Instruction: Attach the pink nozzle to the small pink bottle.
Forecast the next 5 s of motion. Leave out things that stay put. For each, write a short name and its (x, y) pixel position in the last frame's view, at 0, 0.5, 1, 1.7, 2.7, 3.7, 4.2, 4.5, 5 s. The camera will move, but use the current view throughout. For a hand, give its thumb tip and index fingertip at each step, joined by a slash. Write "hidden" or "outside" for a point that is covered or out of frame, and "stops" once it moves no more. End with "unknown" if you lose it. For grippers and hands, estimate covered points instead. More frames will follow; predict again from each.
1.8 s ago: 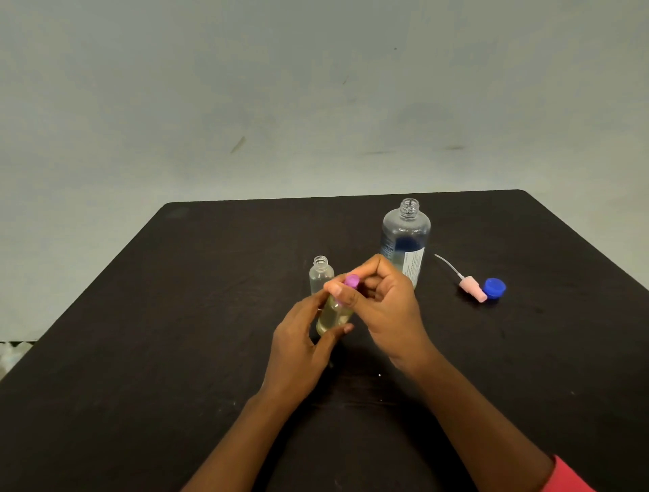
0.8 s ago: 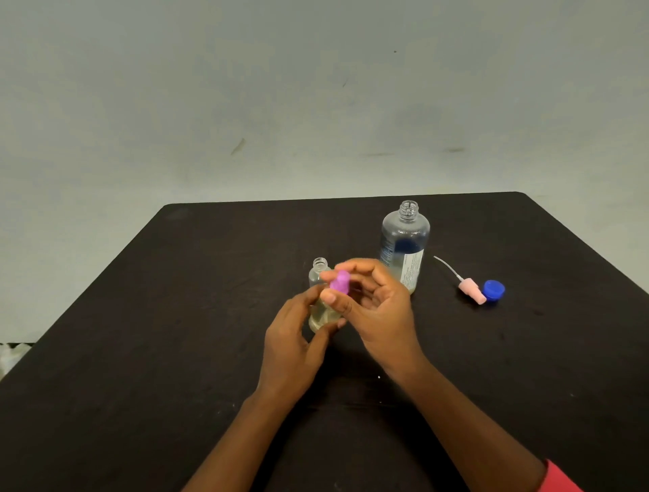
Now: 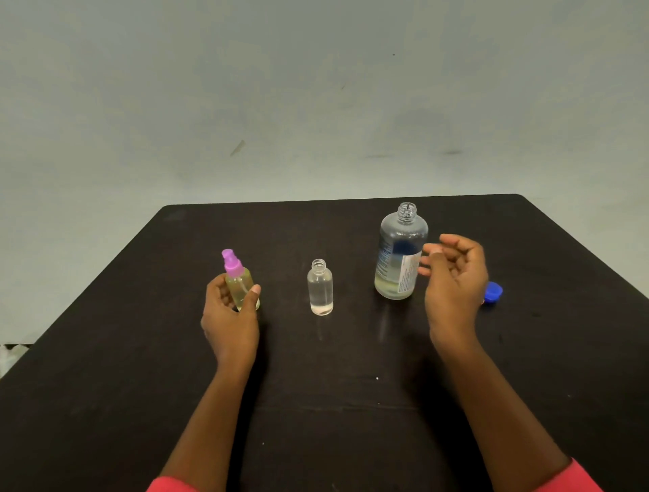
small clear bottle: (320, 290) (320, 290) (320, 290) (315, 292) (327, 298) (326, 306) stops
pink spray nozzle with tube: (467, 290) (467, 290) (454, 289) (384, 261) (353, 277) (343, 281) (337, 277) (337, 277) (341, 280)
left hand: (256, 285)/(235, 273) (256, 292)/(207, 264) (341, 297)/(297, 252) (328, 299)/(314, 270) (334, 313)/(326, 274) (338, 316)/(332, 277) stops
right hand: (435, 251)/(443, 236) (456, 284)/(471, 259) (451, 298)/(464, 278) (382, 264)/(394, 245) (347, 287)/(362, 249) (334, 292)/(342, 270) (343, 289)/(345, 250) (341, 286)/(344, 260) (338, 289)/(338, 253)

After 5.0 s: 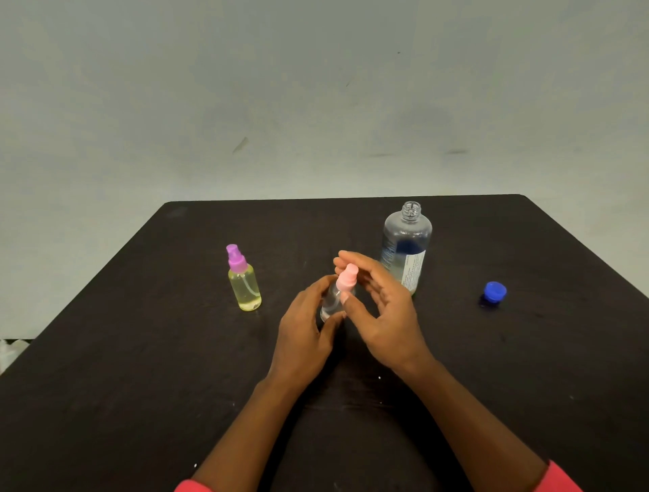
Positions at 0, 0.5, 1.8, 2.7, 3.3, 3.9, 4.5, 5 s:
right hand: (341, 287)/(341, 251) (346, 280)/(346, 260) (346, 280)/(341, 256) (344, 281)/(346, 267) (342, 282)/(348, 276) (338, 282)/(340, 265) (342, 279)/(343, 278) (342, 284)/(337, 276)

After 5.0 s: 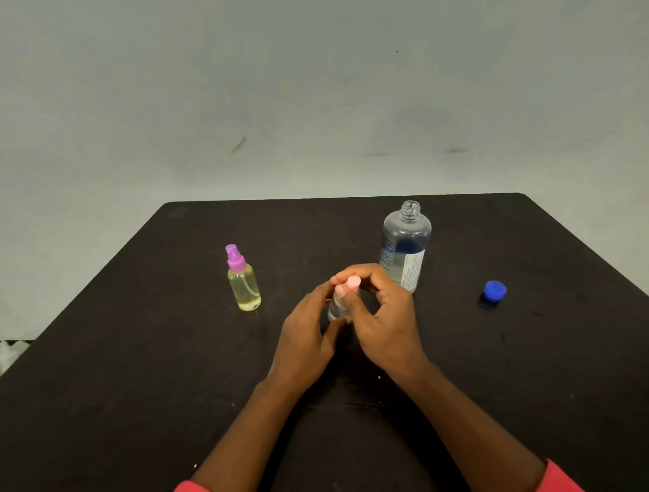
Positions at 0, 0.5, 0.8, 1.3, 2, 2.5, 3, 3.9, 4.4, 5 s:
right hand: (341, 284)/(337, 276) (342, 280)/(337, 275) (340, 281)/(343, 275) (341, 281)/(337, 268) (337, 283)/(351, 278) (344, 281)/(339, 274) (339, 284)/(343, 281) (338, 282)/(351, 282) (340, 282)/(346, 276) (340, 285)/(342, 268)

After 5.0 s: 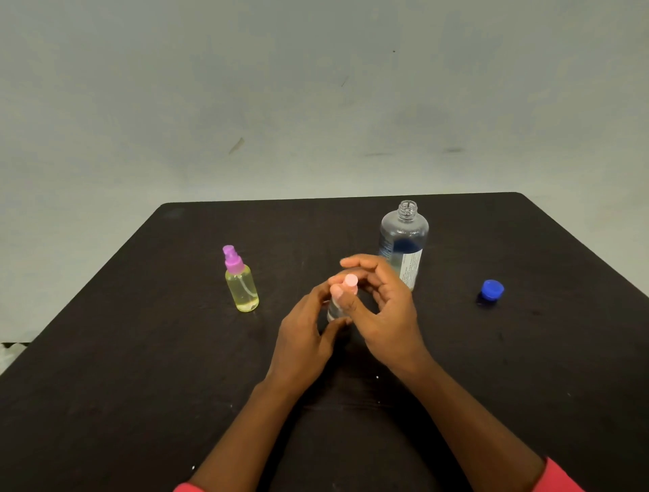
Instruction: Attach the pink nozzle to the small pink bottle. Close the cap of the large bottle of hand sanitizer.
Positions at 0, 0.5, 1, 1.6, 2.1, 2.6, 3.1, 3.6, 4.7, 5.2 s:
small clear bottle: (337, 309) (338, 307) (334, 306) (334, 307) (313, 295) (284, 285) (280, 288) stops
pink spray nozzle with tube: (350, 284) (350, 282) (345, 282) (348, 284) (316, 270) (279, 256) (273, 258) stops
large hand sanitizer bottle: (403, 249) (403, 249) (403, 249) (403, 249) (403, 249) (403, 249) (403, 249) (403, 249) (378, 280) (369, 288)
blue bottle cap: (492, 290) (492, 290) (492, 290) (492, 290) (492, 290) (492, 290) (492, 290) hidden (432, 226) (380, 238)
left hand: (344, 320)/(340, 281) (344, 319)/(339, 282) (340, 318)/(335, 279) (341, 319)/(337, 282) (325, 305)/(312, 273) (298, 290)/(272, 266) (293, 291)/(271, 292) (342, 296)/(329, 307) (393, 321)/(367, 269) (393, 328)/(365, 272)
right hand: (337, 285)/(339, 268) (340, 281)/(341, 265) (337, 283)/(335, 265) (337, 283)/(337, 277) (337, 279)/(345, 261) (354, 272)/(352, 256) (356, 270)/(356, 254) (471, 270)/(500, 247) (429, 232)/(445, 212) (379, 247)/(384, 224)

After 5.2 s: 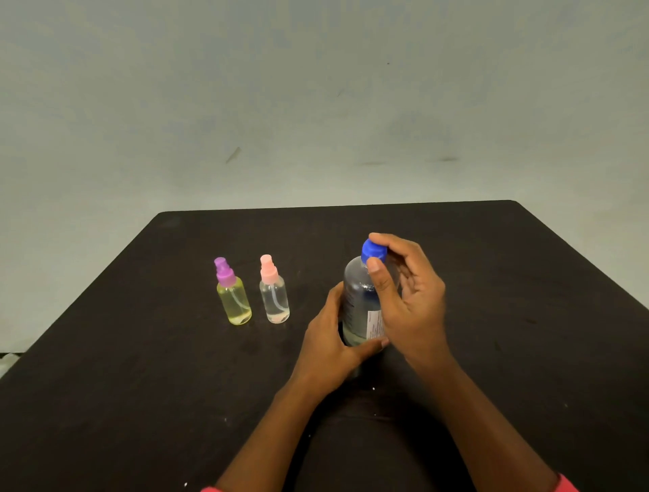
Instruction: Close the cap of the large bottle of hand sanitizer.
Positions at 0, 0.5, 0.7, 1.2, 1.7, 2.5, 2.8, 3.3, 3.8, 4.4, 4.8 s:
right hand: (374, 258)/(378, 235) (367, 257)/(389, 232) (377, 253)/(371, 229) (351, 261)/(384, 243) (359, 259)/(378, 240) (359, 256)/(385, 224) (369, 256)/(372, 235) (380, 253)/(374, 225) (348, 259)/(379, 238) (360, 255)/(378, 238) (380, 250)/(371, 228)

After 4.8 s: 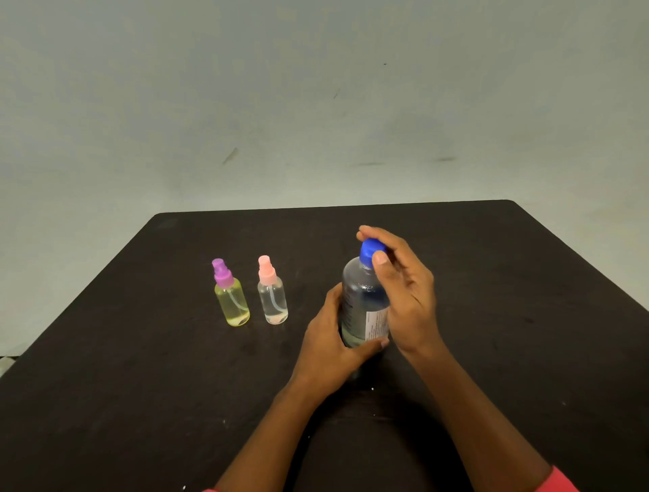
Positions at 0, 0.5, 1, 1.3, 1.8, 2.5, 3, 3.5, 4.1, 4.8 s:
right hand: (378, 249)/(369, 227) (365, 253)/(377, 221) (353, 253)/(373, 236) (372, 250)/(369, 233) (368, 249)/(382, 222) (362, 252)/(380, 225) (350, 254)/(376, 241) (376, 251)/(373, 232) (364, 251)/(376, 236) (370, 252)/(375, 235)

